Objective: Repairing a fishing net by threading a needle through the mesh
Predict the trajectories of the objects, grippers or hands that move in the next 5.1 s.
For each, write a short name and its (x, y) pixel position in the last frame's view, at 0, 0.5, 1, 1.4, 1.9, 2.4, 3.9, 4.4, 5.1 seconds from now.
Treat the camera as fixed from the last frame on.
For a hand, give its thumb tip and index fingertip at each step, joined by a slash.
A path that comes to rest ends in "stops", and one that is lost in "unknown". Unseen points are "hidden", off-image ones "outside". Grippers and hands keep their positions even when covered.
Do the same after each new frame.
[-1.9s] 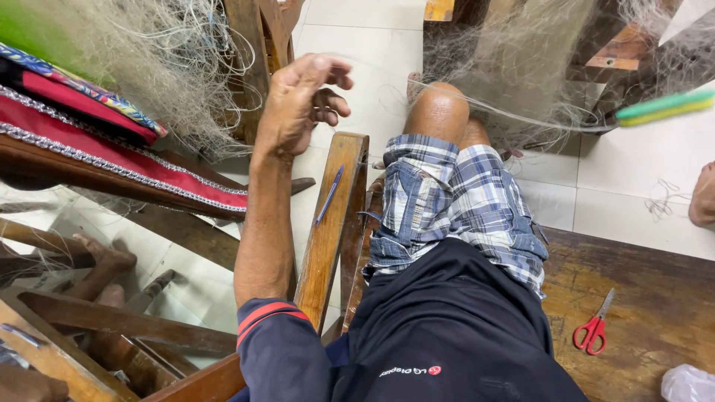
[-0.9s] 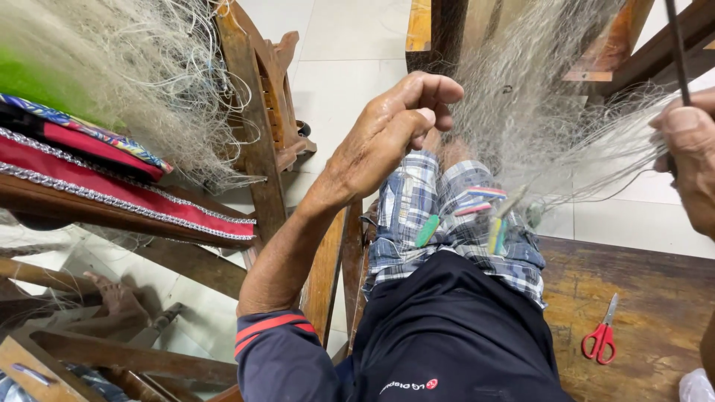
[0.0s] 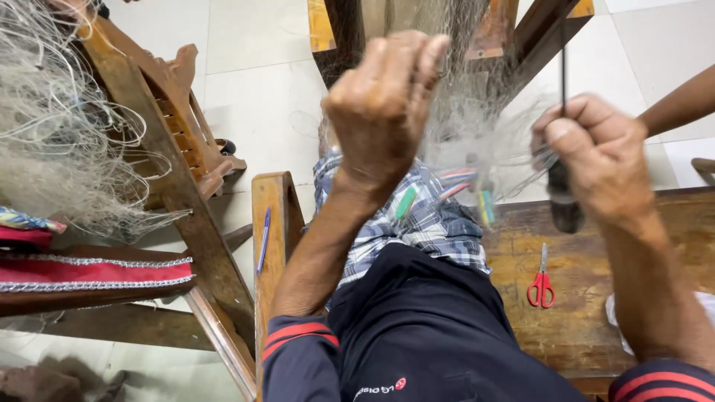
dark metal needle rod with handle: (564, 117) (493, 126) (548, 115) (546, 105) (519, 107) (528, 84) hidden hidden (567, 26)
translucent fishing net with colorful floats: (458, 112) (422, 62) (437, 71) (439, 75) (444, 82) (411, 102) hidden hidden (432, 83)
left hand: (437, 45)/(419, 48) (488, 98)/(478, 99) (453, 124)/(472, 104) (454, 156)/(453, 141) (441, 92)/(429, 61) (329, 146)/(317, 136) unknown
right hand: (548, 124)/(537, 130) (465, 173)/(480, 172) (504, 150)/(522, 156) (518, 132)/(543, 137) (485, 135)/(504, 146) (488, 112)/(510, 118) unknown

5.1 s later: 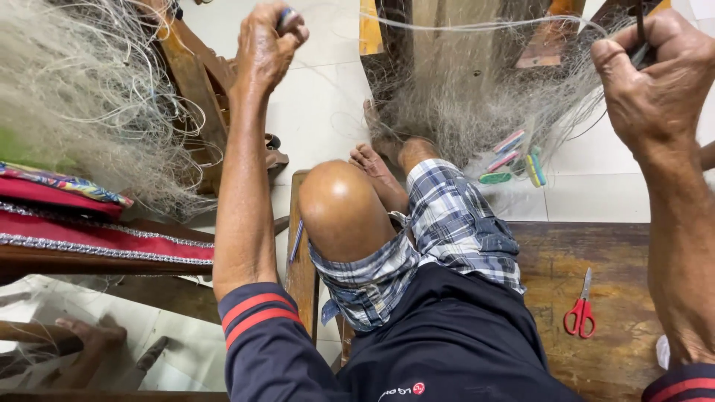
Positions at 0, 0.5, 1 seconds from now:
dark metal needle rod with handle: (640, 33) (612, 73) (557, 206)
translucent fishing net with colorful floats: (480, 89) (479, 98) (481, 106)
left hand: (300, 31)/(299, 25) (309, 103)/(311, 106) (298, 177)/(300, 160)
right hand: (602, 38)/(615, 53) (586, 91)/(593, 111) (528, 212)/(540, 222)

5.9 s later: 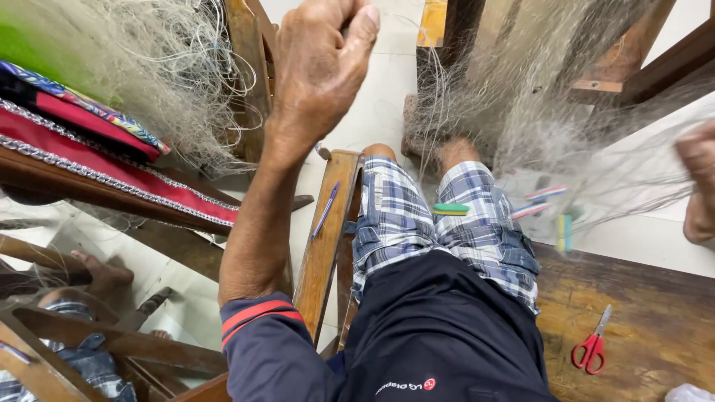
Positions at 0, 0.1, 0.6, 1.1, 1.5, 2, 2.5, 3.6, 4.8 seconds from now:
dark metal needle rod with handle: hidden (666, 147) (492, 127) (494, 124) (491, 127) (495, 130) (491, 128) (502, 131) (515, 112)
translucent fishing net with colorful floats: (531, 106) (527, 107) (522, 97) (516, 96) (519, 99) (520, 100) (519, 96) (527, 93) (546, 86)
left hand: (369, 10)/(362, 45) (383, 15)/(368, 50) (401, 54)/(376, 79) (431, 73)/(419, 100) (435, 75)/(424, 104) (441, 80)/(430, 108) (453, 87)/(448, 111) (489, 109)/(468, 137) (548, 153)/(532, 174)
right hand: (682, 136)/(686, 140) (624, 160)/(636, 157) (522, 165)/(527, 167) (520, 156)/(530, 168) (517, 160)/(525, 170) (521, 161)/(527, 171) (518, 168)/(520, 166) (514, 185)/(526, 152) (546, 168)/(548, 125)

